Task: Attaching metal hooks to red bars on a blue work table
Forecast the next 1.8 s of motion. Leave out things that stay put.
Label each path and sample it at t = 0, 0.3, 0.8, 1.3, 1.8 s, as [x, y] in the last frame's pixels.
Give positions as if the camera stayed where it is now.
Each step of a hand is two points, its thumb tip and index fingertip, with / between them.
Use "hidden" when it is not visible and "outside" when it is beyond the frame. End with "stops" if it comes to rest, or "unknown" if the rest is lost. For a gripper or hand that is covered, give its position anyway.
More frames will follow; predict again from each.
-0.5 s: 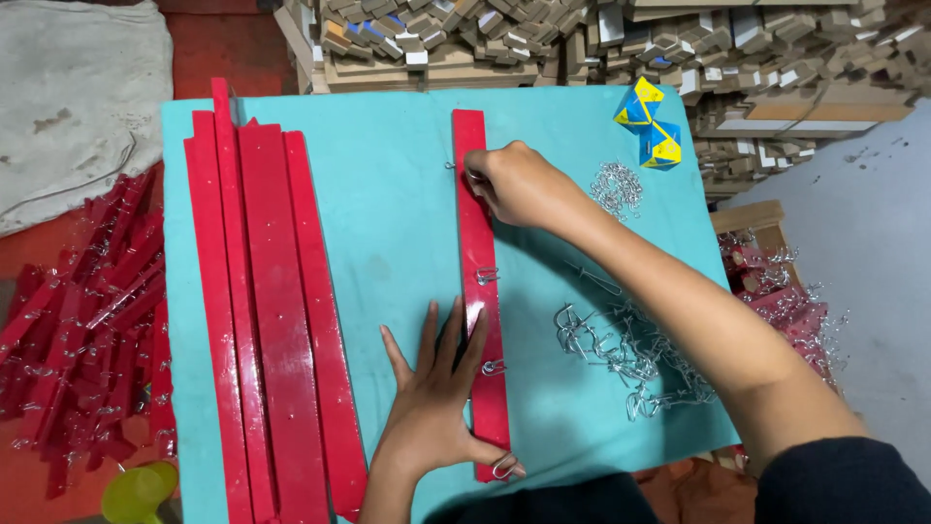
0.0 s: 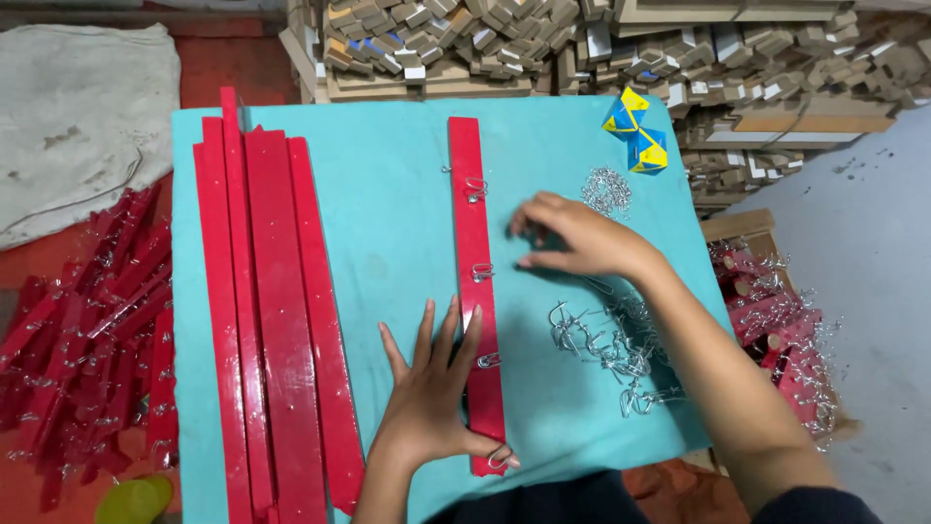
silver metal hook: hidden hidden [564, 252] [526, 215] [504, 210]
right hand: [521, 267]/[515, 237] [573, 315]/[568, 309] [577, 255]/[601, 268] [536, 208]/[530, 203] [514, 201]/[509, 196]

